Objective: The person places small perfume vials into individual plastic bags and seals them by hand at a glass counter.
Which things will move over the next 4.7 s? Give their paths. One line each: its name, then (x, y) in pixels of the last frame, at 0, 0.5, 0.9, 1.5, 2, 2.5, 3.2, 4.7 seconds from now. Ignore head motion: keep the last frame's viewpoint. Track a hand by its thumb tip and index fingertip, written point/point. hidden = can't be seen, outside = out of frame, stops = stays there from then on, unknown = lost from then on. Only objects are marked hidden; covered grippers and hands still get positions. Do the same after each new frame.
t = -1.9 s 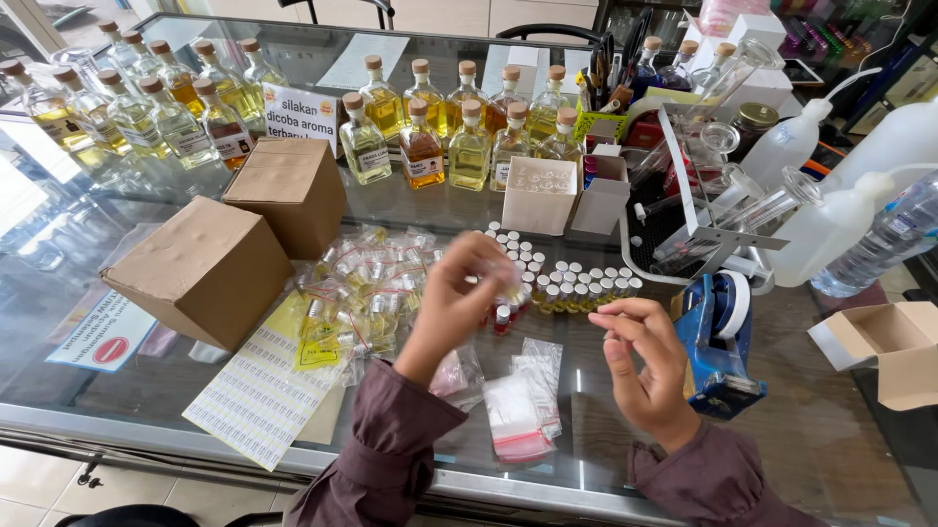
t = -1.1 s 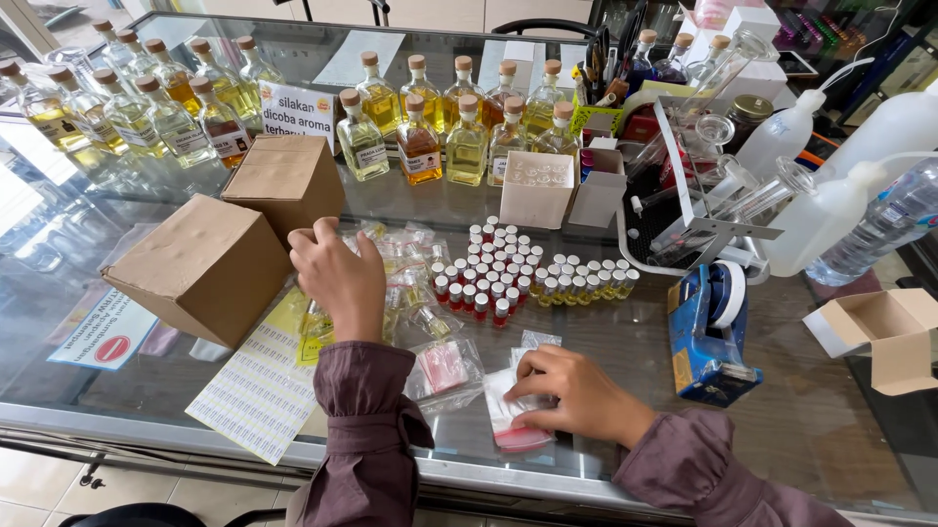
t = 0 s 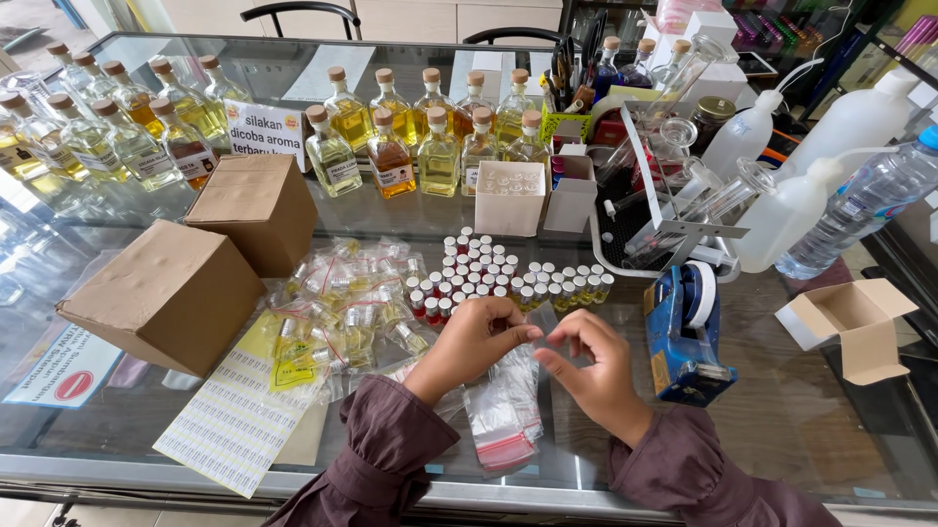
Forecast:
small clear zip bag: (541, 328) (534, 330) (539, 340) (533, 331) (533, 347) (532, 345) (534, 349) (523, 339)
left hand: (537, 330)/(524, 332) (546, 338)/(539, 346) (546, 342)/(542, 343) (533, 344)/(520, 342) (532, 357)/(566, 314) (536, 357)/(529, 334) (538, 363)/(523, 343) (546, 352)/(520, 335)
right hand: (531, 347)/(548, 344) (530, 346)/(545, 357) (546, 336)/(555, 367) (547, 340)/(546, 343) (541, 342)/(549, 350) (540, 345)/(542, 340) (541, 352)/(524, 341) (604, 310)/(611, 308)

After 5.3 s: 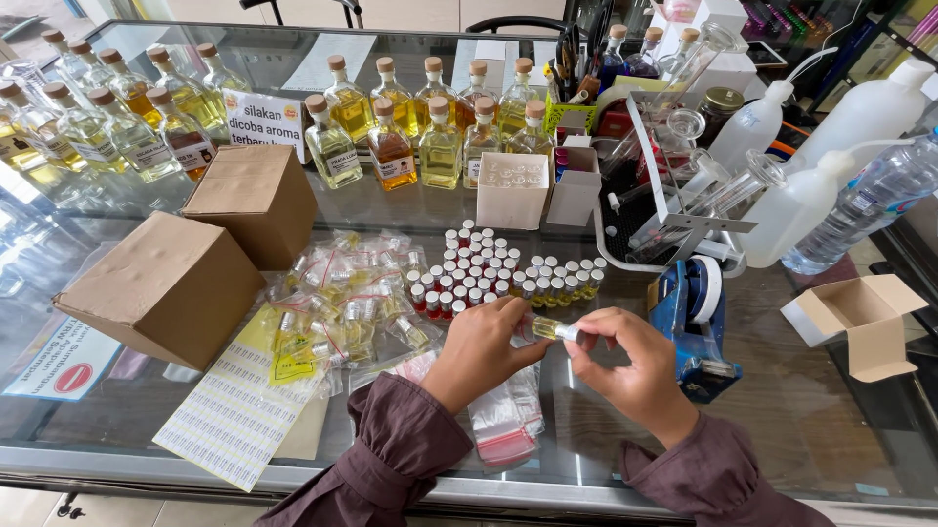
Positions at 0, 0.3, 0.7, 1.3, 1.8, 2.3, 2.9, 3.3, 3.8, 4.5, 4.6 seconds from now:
small clear zip bag: (523, 329) (529, 336) (523, 330) (379, 254) (328, 304) hidden hidden hidden hidden hidden hidden
yellow perfume vial with silver cap: (554, 331) (539, 335) (522, 330) (377, 257) hidden hidden hidden hidden hidden hidden hidden
small clear zip bag: hidden hidden hidden hidden hidden (495, 399) (546, 324) (554, 321) (546, 333) (545, 317) (542, 317)
left hand: (548, 343)/(523, 325) (549, 349)/(530, 327) (534, 324)/(525, 325) (396, 229)/(389, 247) (361, 281)/(309, 264) (395, 235)/(381, 232) (549, 339)/(522, 341) (552, 332)/(533, 340) (545, 326)/(538, 332) (534, 350)/(518, 350) (539, 343)/(525, 331)
right hand: (565, 341)/(576, 332) (552, 341)/(557, 330) (537, 359)/(524, 314) (558, 356)/(551, 317) (539, 350)/(537, 337) (499, 405)/(499, 400) (565, 324)/(570, 328) (548, 351)/(558, 339) (547, 340)/(550, 341) (553, 341)/(562, 351) (551, 341)/(559, 342)

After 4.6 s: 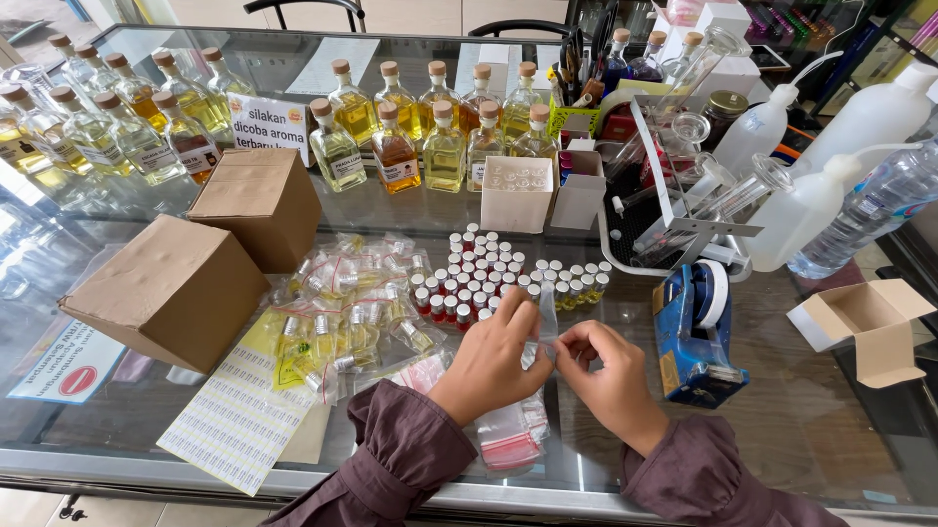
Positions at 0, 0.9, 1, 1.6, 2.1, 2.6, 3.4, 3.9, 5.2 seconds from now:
small clear zip bag: (547, 322) (551, 361) (548, 362) (551, 365) (552, 365) (551, 369) (536, 344) (530, 334) (358, 269)
yellow perfume vial with silver cap: (599, 285) (599, 285) (599, 285) (599, 285) (599, 285) (599, 285) (606, 284) (591, 315) hidden
left hand: (544, 348)/(530, 336) (547, 355)/(549, 342) (546, 355)/(547, 342) (548, 371)/(538, 355) (550, 366)/(541, 348) (546, 380)/(540, 361) (553, 347)/(532, 347) (546, 346)/(525, 344) (382, 259)/(357, 286)
right hand: (556, 346)/(563, 347) (551, 355)/(569, 368) (553, 356)/(564, 362) (553, 363)/(560, 356) (546, 362)/(554, 361) (550, 366)/(560, 347) (603, 300)/(608, 275) (605, 320)/(615, 315) (578, 369)/(563, 346)

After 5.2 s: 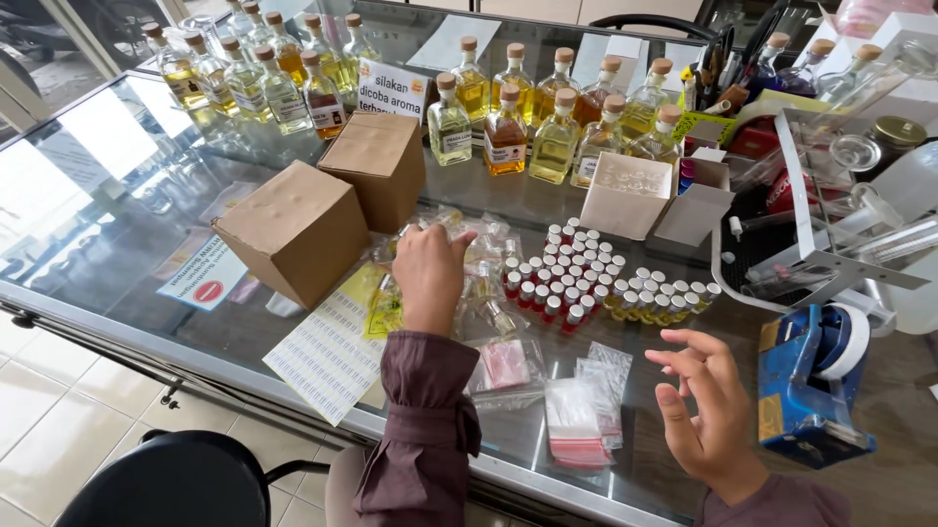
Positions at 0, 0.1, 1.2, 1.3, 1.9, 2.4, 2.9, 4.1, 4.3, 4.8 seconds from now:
small clear zip bag: hidden hidden (651, 336) (653, 334) (639, 368) (640, 372) (639, 377) (634, 371) stops
left hand: (476, 236)/(447, 257) (470, 246)/(441, 257) (650, 353)/(625, 356) (635, 349)/(628, 356) (653, 364)/(620, 364) (633, 364)/(634, 365) (630, 369)/(617, 378) (623, 375)/(607, 373) (629, 377)/(640, 350) (627, 384)/(628, 359)
right hand: (666, 384)/(650, 357) (662, 382)/(646, 354) (654, 349)/(660, 351) (658, 350)/(663, 351) (628, 369)/(632, 381) (652, 365)/(655, 399) (644, 373)/(657, 396) (637, 371)/(633, 363) (644, 371)/(637, 360) (634, 370)/(656, 357)

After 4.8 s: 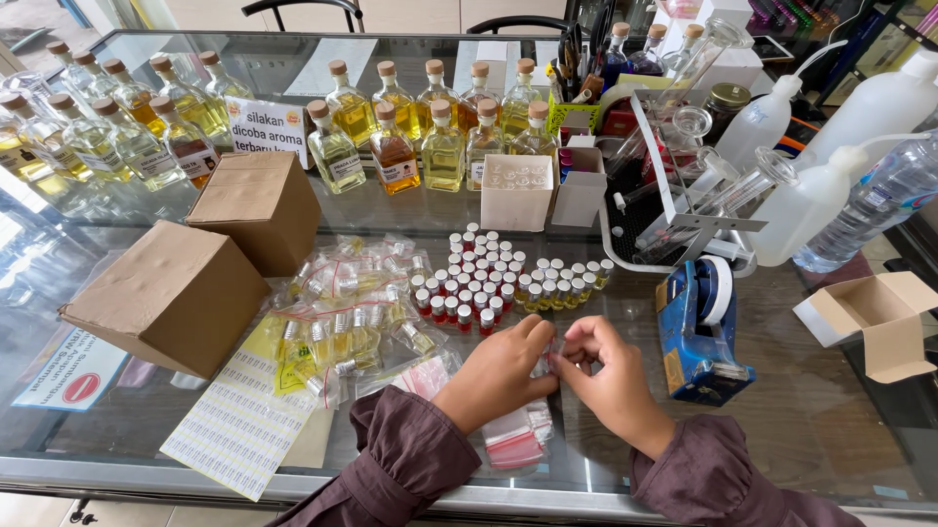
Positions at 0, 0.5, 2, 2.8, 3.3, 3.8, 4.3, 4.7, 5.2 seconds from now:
small clear zip bag: (553, 359) (547, 356) (531, 329) (388, 277) hidden hidden hidden hidden hidden
small clear zip bag: hidden hidden hidden hidden (499, 405) (514, 361) (555, 298) (539, 334) (546, 319)
left hand: (548, 375)/(543, 351) (546, 370)/(536, 350) (549, 345)/(518, 338) (406, 269)/(387, 286) (386, 286)/(326, 261) (410, 248)/(398, 263) (534, 329)/(533, 329) (539, 332)/(532, 339) (544, 338)/(531, 340)
right hand: (552, 359)/(569, 342) (546, 369)/(547, 348) (555, 329)/(565, 328) (561, 357)/(548, 332) (501, 416)/(504, 398) (516, 363)/(521, 361) (558, 318)/(566, 295) (536, 341)/(538, 341) (540, 345)/(545, 347)

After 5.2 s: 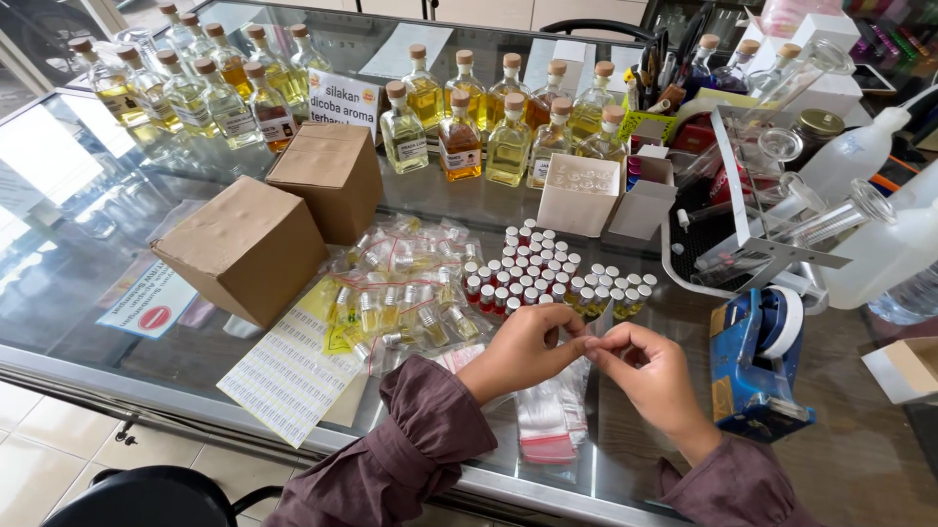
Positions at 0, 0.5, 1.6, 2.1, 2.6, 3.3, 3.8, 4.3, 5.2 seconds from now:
small clear zip bag: (599, 325) (583, 346) (579, 349) (580, 360) (580, 358) (556, 320) (553, 317) (562, 339) hidden
yellow perfume vial with silver cap: hidden hidden hidden hidden hidden (607, 296) (615, 305) (562, 337) hidden
left hand: (596, 343)/(581, 344) (576, 352)/(564, 362) (585, 359)/(570, 338) (581, 356)/(569, 347) (580, 357)/(574, 346) (581, 321)/(554, 319) (579, 318)/(550, 319) (588, 325)/(558, 336) (396, 257)/(379, 246)
right hand: (588, 351)/(593, 354) (587, 353)/(592, 361) (591, 350)/(590, 346) (585, 360)/(584, 368) (576, 366)/(574, 367) (584, 305)/(590, 294) (627, 313)/(639, 311) (581, 374)/(564, 340) (548, 415)/(560, 394)

